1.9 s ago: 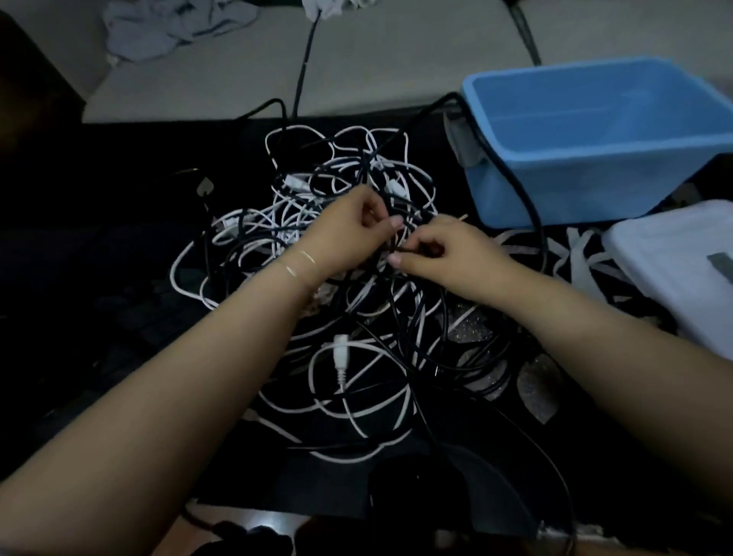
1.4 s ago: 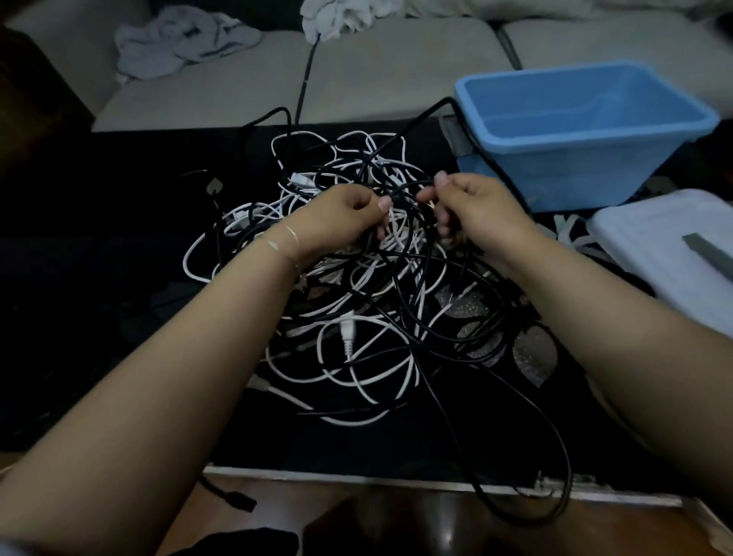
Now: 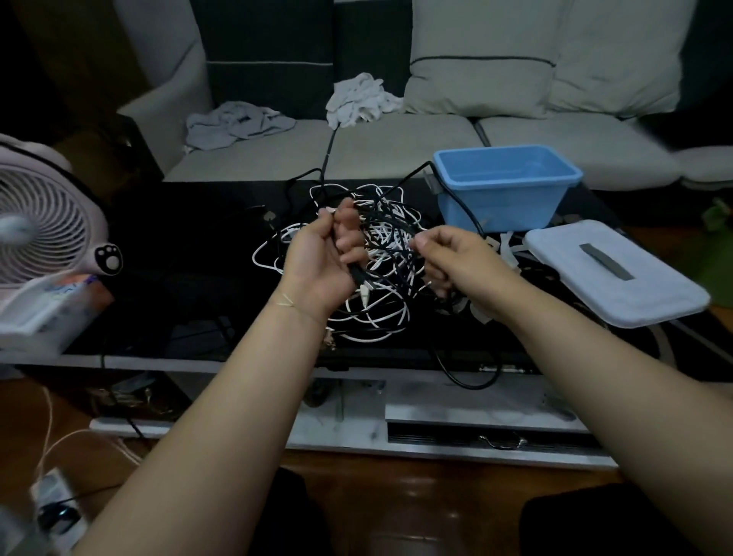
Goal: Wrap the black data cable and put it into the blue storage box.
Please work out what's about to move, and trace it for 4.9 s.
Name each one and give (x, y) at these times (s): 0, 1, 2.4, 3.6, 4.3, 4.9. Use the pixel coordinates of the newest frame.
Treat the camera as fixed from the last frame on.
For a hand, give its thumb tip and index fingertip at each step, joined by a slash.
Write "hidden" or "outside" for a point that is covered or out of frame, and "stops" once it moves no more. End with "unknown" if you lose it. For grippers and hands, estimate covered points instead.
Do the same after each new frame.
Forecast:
black data cable: (384, 252) (414, 281) (381, 251) (422, 261) (388, 260) (369, 264)
left hand: (333, 207)/(354, 203) (411, 251)/(425, 244) (348, 205)/(379, 196) (415, 249)/(436, 281) (355, 210)/(393, 203) (338, 210)/(359, 225)
right hand: (414, 237)/(408, 249) (412, 306)/(427, 303) (422, 254)/(429, 261) (423, 254)/(447, 252) (453, 229)/(461, 259) (398, 277)/(417, 290)

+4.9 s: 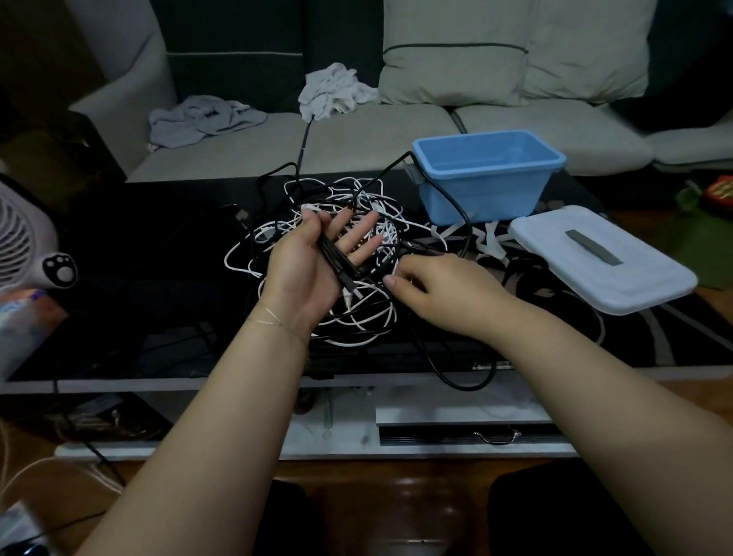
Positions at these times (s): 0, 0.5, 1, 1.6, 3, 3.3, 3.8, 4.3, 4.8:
black data cable: (349, 264) (375, 241) (415, 269) (407, 285) (377, 274) (398, 272) (379, 277) (347, 250) (320, 256)
left hand: (312, 205)/(336, 221) (382, 236)/(394, 226) (410, 242)/(413, 287) (412, 242)/(456, 255) (383, 258)/(370, 281) (393, 249)/(390, 300) (386, 232)/(422, 240) (331, 214)/(352, 194) (282, 206)/(305, 202)
right hand: (382, 276)/(403, 289) (368, 298)/(367, 289) (402, 278)/(426, 264) (430, 223)/(398, 254) (362, 305)/(380, 295) (385, 281)/(420, 277) (401, 236)/(393, 254) (431, 252)/(424, 240) (375, 284)/(381, 285)

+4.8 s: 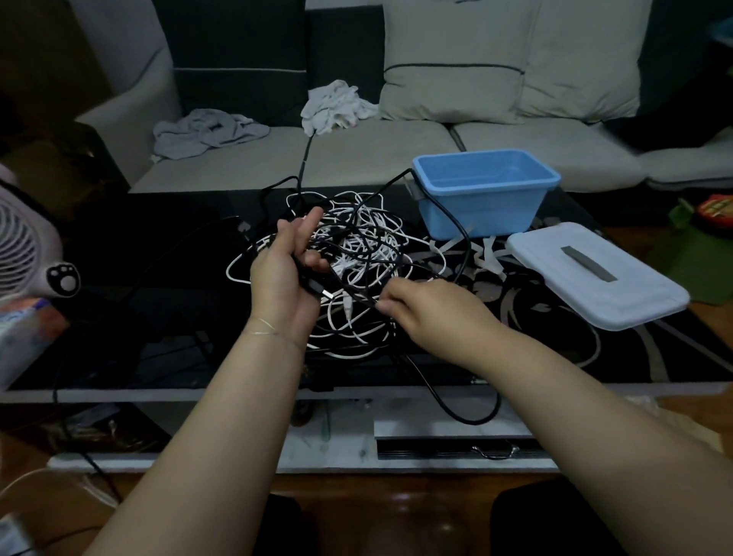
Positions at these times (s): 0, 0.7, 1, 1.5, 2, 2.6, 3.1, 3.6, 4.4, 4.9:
black data cable: (323, 269) (407, 288) (416, 282) (376, 278) (346, 283) (364, 250) (401, 280) (391, 293) (348, 261) (330, 271)
left hand: (287, 221)/(309, 218) (408, 246)/(437, 307) (429, 280)/(446, 289) (354, 221)/(405, 227) (321, 215)/(356, 218) (399, 256)/(379, 245) (440, 275)/(408, 303) (406, 312)/(404, 318) (325, 214)/(351, 203) (316, 207)/(360, 221)
right hand: (376, 298)/(381, 299) (389, 294)/(418, 285) (432, 239)/(437, 255) (430, 236)/(431, 280) (368, 304)/(366, 286) (370, 340)/(376, 334) (417, 305)/(426, 308) (430, 279)/(439, 279) (386, 275)/(384, 283) (353, 316)/(355, 297)

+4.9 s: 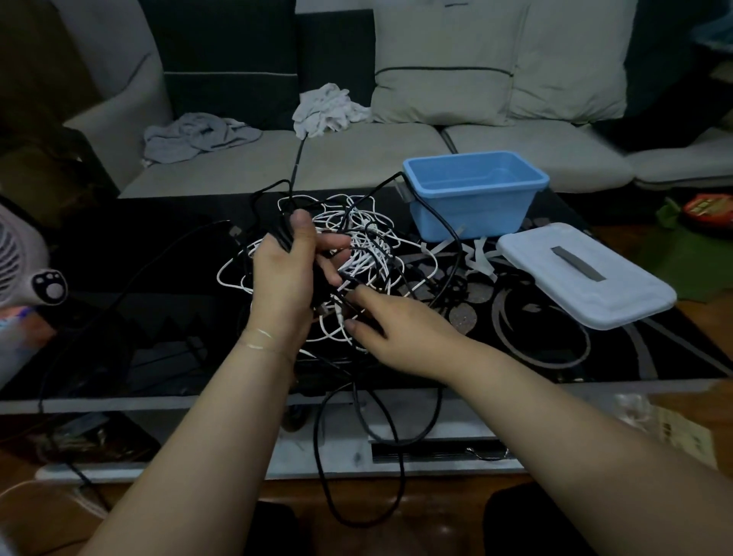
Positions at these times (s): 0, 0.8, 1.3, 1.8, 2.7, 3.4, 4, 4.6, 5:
black data cable: (318, 275) (372, 282) (371, 292) (352, 281) (336, 292) (365, 290) (383, 313) (372, 286) (335, 290)
left hand: (303, 211)/(348, 224) (386, 282)/(363, 295) (392, 297)/(369, 319) (326, 219)/(377, 244) (349, 233)/(356, 234) (390, 264)/(385, 298) (398, 245)/(405, 301) (350, 220)/(412, 251) (303, 211)/(344, 224)
right hand: (343, 320)/(345, 301) (386, 298)/(390, 288) (395, 294)/(383, 274) (358, 301)/(351, 315) (356, 356)/(345, 357) (365, 306)/(405, 314) (393, 254)/(412, 278) (406, 256)/(395, 272) (340, 334)/(350, 332)

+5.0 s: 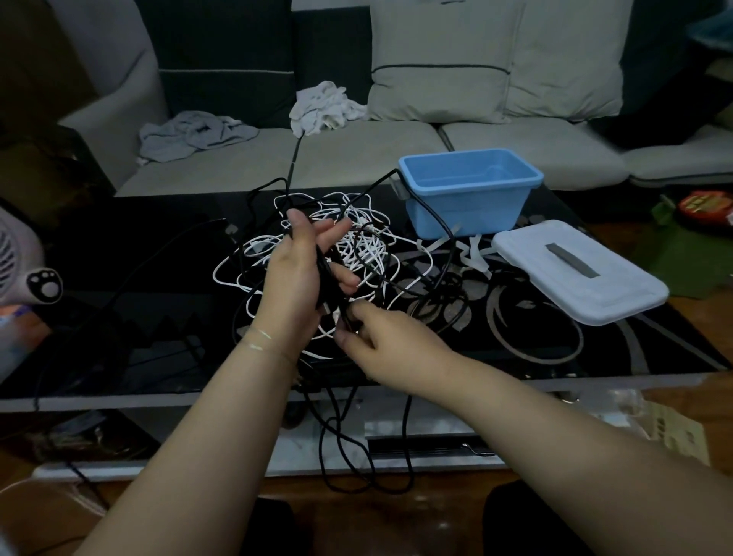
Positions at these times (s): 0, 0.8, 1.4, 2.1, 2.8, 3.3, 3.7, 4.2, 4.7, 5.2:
black data cable: (329, 287) (381, 289) (364, 280) (316, 265) (379, 294) (372, 281) (361, 273) (354, 272) (365, 277) (372, 283)
left hand: (296, 208)/(338, 221) (409, 274)/(387, 333) (333, 217)/(392, 244) (332, 215)/(334, 232) (379, 246)/(381, 317) (355, 225)/(363, 273) (323, 215)/(340, 260) (317, 212)/(330, 260) (333, 217)/(342, 268) (346, 220)/(351, 272)
right hand: (334, 330)/(344, 328) (376, 297)/(411, 293) (391, 265)/(385, 281) (331, 336)/(337, 323) (369, 274)/(399, 277) (405, 258)/(401, 282) (396, 258)/(352, 283) (387, 277)/(376, 264) (394, 254)/(392, 257) (391, 274)/(359, 263)

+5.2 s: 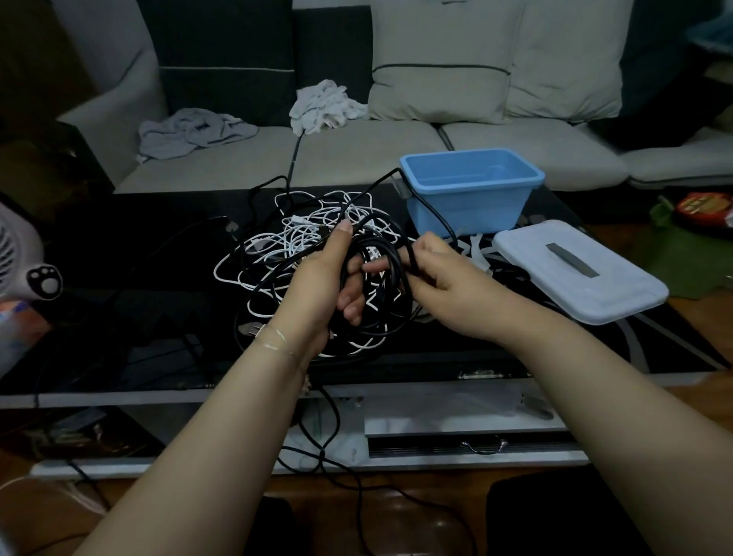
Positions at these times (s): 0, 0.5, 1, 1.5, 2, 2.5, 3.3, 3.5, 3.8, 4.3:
black data cable: (376, 281) (387, 278) (370, 274) (345, 273) (394, 290) (388, 278) (385, 289) (390, 290) (407, 294) (420, 305)
black cable tie: hidden hidden hidden hidden hidden hidden (453, 285) (467, 264) (457, 255) (434, 261)
left hand: (350, 218)/(355, 269) (362, 221)/(367, 273) (339, 215)/(345, 263) (313, 214)/(321, 254) (378, 233)/(376, 279) (365, 228)/(387, 278) (359, 238)/(371, 269) (366, 241)/(377, 272) (389, 242)/(396, 279) (417, 256)/(414, 293)
right hand: (394, 272)/(363, 260) (406, 275)/(387, 271) (378, 284)/(389, 285) (363, 305)/(363, 328) (378, 276)/(373, 275) (400, 256)/(396, 265) (453, 283)/(457, 287) (464, 261)/(464, 268) (462, 246)/(457, 252) (430, 267)/(436, 244)

